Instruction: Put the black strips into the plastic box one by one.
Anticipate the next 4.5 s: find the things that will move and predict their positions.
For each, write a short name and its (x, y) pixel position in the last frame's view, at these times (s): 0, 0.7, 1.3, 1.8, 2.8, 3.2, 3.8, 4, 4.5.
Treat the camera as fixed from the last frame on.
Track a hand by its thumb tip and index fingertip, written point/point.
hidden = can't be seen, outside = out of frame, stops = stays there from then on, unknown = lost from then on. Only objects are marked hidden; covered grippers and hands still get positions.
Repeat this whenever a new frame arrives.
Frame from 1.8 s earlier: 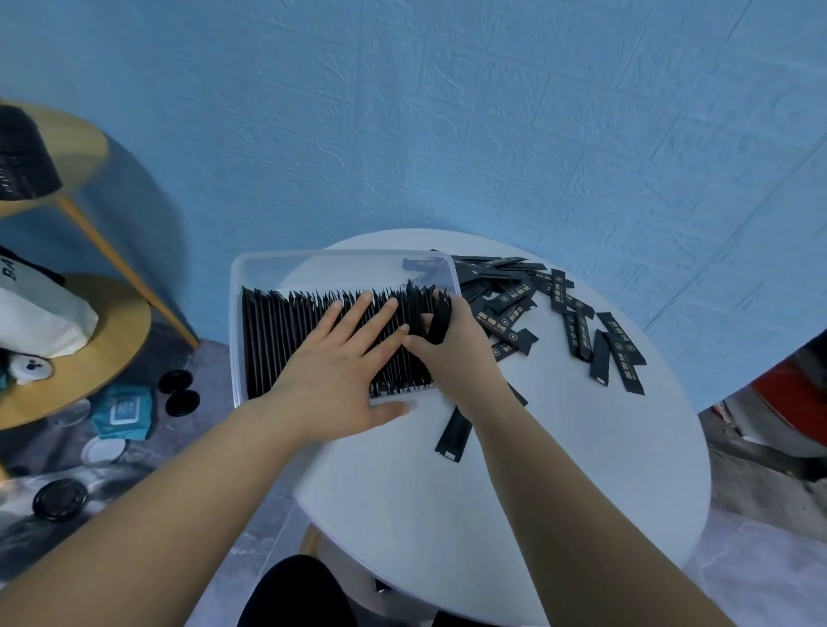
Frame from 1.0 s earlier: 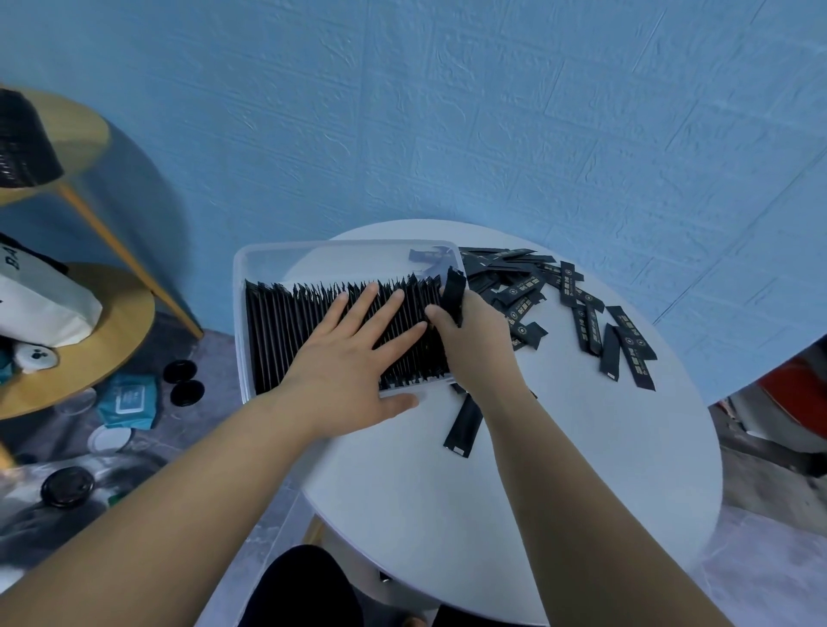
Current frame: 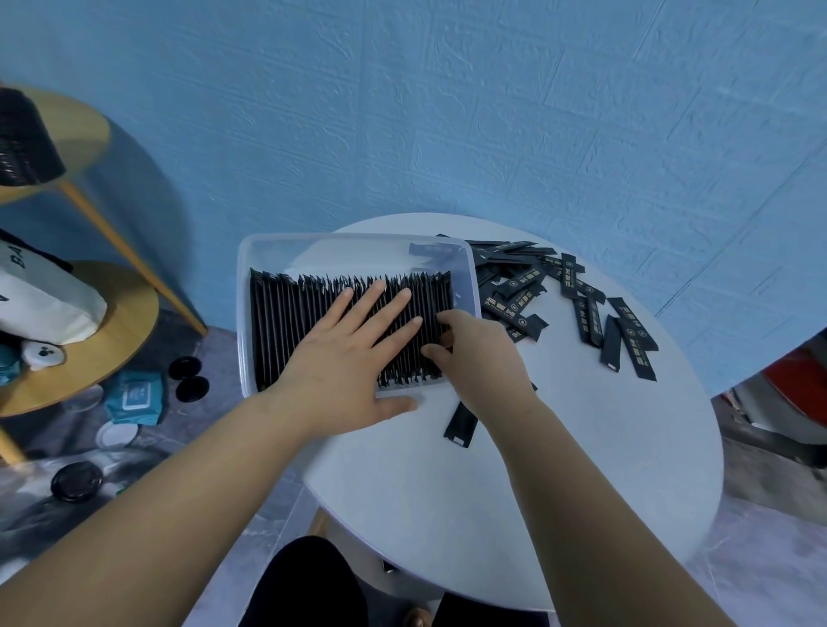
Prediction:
clear plastic box: (358, 313) (356, 319) (346, 318) (347, 319) (338, 320) (337, 321) (344, 321) (341, 320) (336, 321)
small bunch of black strips: hidden hidden hidden (528, 407) (540, 331) (541, 321) (495, 274) (457, 278) (431, 306)
left hand: (427, 397)/(426, 303) (444, 384)/(444, 292) (432, 372)/(428, 293) (426, 389)/(427, 298) (422, 385)/(414, 310) (422, 386)/(412, 317) (426, 388)/(426, 296) stops
right hand: (425, 337)/(436, 309) (437, 347)/(432, 322) (512, 343)/(506, 331) (520, 423)/(518, 370) (530, 314)/(523, 293) (530, 326)/(545, 296) (485, 292)/(476, 283) (460, 300)/(451, 311) (436, 328)/(440, 292)

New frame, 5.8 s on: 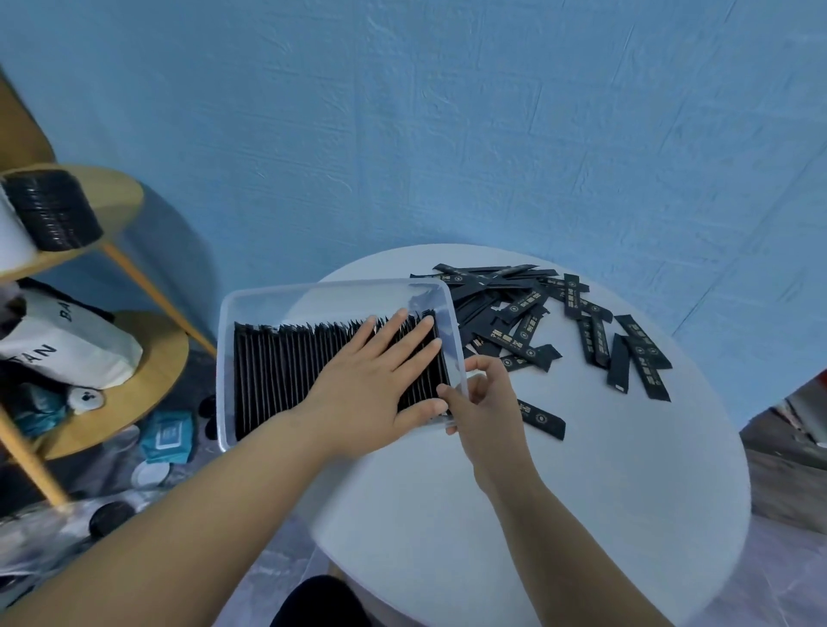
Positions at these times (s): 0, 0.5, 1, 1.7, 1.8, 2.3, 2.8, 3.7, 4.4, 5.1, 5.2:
clear plastic box: (341, 362) (351, 362) (360, 360) (306, 348) (300, 346) (300, 354) stops
pile of black strips: (532, 314) (532, 314) (532, 314) (532, 314) (532, 314) (532, 314) (516, 323) (533, 309) (579, 338) (566, 342) (557, 342)
left hand: (441, 403)/(443, 324) (449, 408)/(445, 332) (429, 435)/(427, 404) (352, 397)/(358, 387) (347, 394)/(351, 384) (425, 406)/(430, 374) (501, 406)/(487, 372) (502, 358)/(482, 326) (555, 401)/(559, 385) (506, 293)/(496, 279) (489, 287)/(470, 267)
right hand: (441, 383)/(455, 369) (450, 379)/(464, 373) (459, 374)/(468, 372) (402, 359)/(403, 359) (401, 362)/(393, 364) (468, 386)/(481, 353) (492, 379)/(490, 348) (509, 367)/(515, 336) (584, 370)/(577, 355) (572, 307)/(575, 290) (553, 297)/(559, 277)

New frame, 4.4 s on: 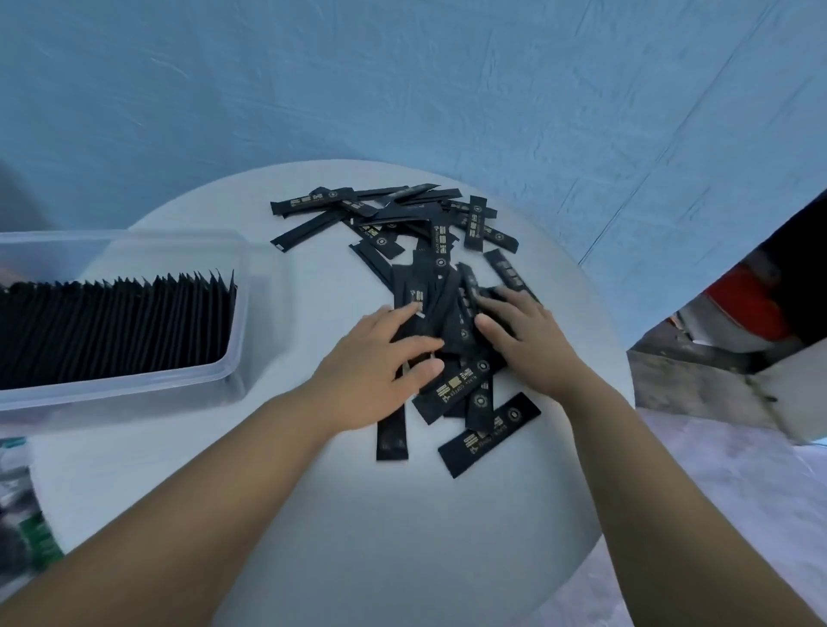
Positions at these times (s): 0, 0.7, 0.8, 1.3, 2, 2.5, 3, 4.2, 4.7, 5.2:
pile of black strips: (437, 297) (439, 314) (435, 314) (433, 310) (450, 338) (446, 338) (454, 379) (453, 377) (460, 366) (456, 376)
left hand: (438, 359)/(448, 336) (389, 224)/(380, 205) (372, 216)/(349, 190) (384, 212)/(377, 207) (407, 218)/(396, 194) (409, 222)/(413, 229) (415, 240)/(419, 251) (385, 401)/(348, 332) (416, 264)/(408, 242) (440, 281)/(439, 259)
right hand: (478, 314)/(475, 295) (471, 238)/(477, 216) (451, 225)/(461, 200) (444, 230)/(442, 217) (440, 214)/(437, 197) (436, 225)/(428, 230) (448, 256)/(436, 251) (510, 433)/(544, 358) (511, 353)/(537, 315) (499, 364)/(515, 315)

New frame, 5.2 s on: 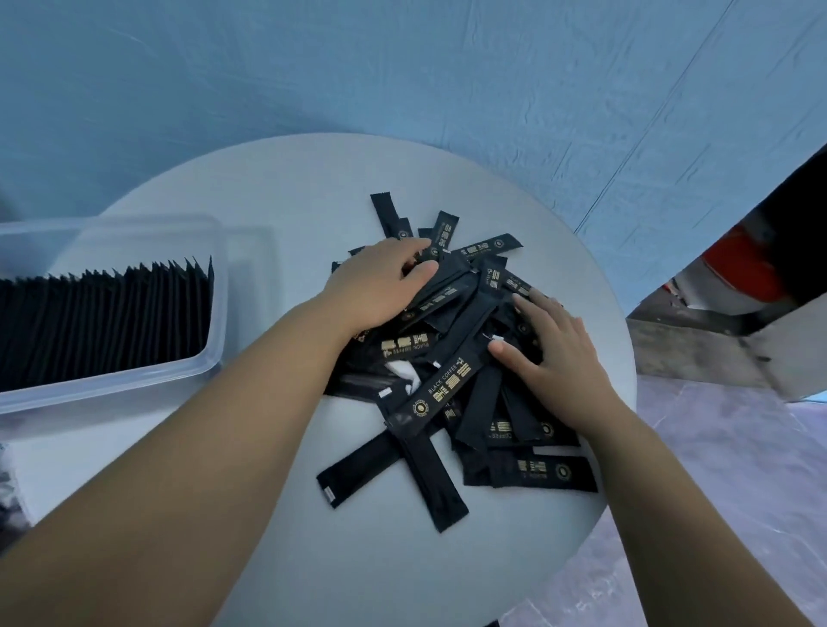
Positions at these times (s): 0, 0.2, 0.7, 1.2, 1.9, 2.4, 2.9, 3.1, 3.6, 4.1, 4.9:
clear plastic box: (98, 317) (98, 317) (98, 317) (98, 317) (98, 317) (98, 317) (175, 279) (191, 268) (212, 255) (229, 263) (226, 255)
pile of black strips: (452, 356) (451, 354) (438, 349) (444, 336) (446, 347) (433, 362) stops
left hand: (431, 257)/(429, 234) (418, 233)/(408, 204) (416, 240)/(408, 216) (407, 314)/(384, 265) (386, 361)/(353, 308) (152, 439)/(126, 357) (69, 373)/(30, 298) (28, 325)/outside (16, 325)/outside (74, 326)/outside (84, 325)/outside
right hand: (496, 341)/(510, 289) (484, 357)/(518, 287) (440, 449)/(484, 312) (442, 423)/(493, 322) (402, 442)/(455, 335) (193, 319)/(239, 287) (303, 296)/(284, 290) (315, 294)/(292, 281) (344, 290)/(339, 250) (376, 324)/(372, 279) (387, 371)/(437, 367)

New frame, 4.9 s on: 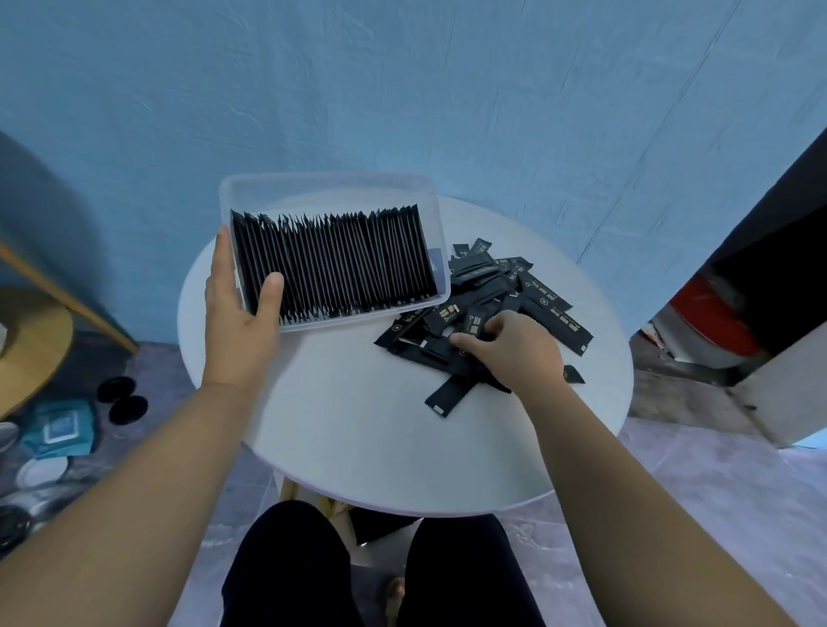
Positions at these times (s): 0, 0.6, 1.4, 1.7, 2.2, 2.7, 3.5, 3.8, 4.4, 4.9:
clear plastic box: (335, 251) (339, 251) (339, 250) (342, 250) (345, 256) (350, 258) stops
black strip with gold print: hidden (458, 348) (438, 341) (419, 350) (393, 234) (322, 268) (330, 259) (400, 169) (382, 225) (382, 248)
right hand: (452, 331)/(486, 334) (452, 366)/(461, 339) (443, 352)/(445, 342) (407, 366)/(421, 336) (375, 259)/(375, 256) (318, 283)/(323, 298) (352, 268)/(361, 269) (397, 181)/(404, 191) (385, 239)/(395, 245) (383, 256)/(389, 262)

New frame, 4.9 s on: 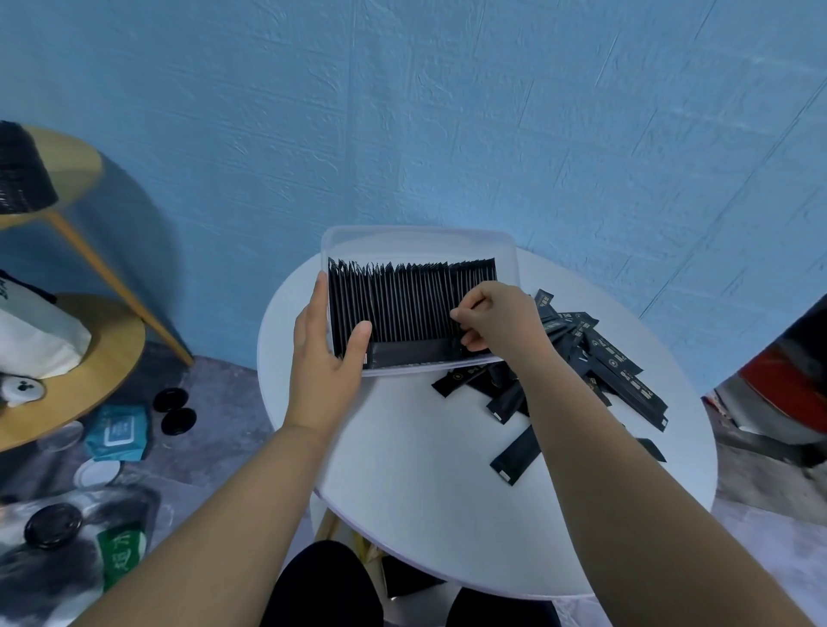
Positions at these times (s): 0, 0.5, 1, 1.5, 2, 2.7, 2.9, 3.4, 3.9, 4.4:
black strip: (416, 350) (415, 353) (450, 290) (483, 231) (488, 225) (461, 300) (462, 299) (459, 304) hidden hidden
right hand: (457, 307)/(463, 314) (426, 352)/(418, 334) (453, 311)/(465, 307) (471, 250)/(482, 255) (476, 246)/(487, 252) (453, 318)/(472, 323) (457, 295)/(468, 310) (456, 317)/(463, 319) (461, 325)/(461, 324) (438, 337)/(460, 291)

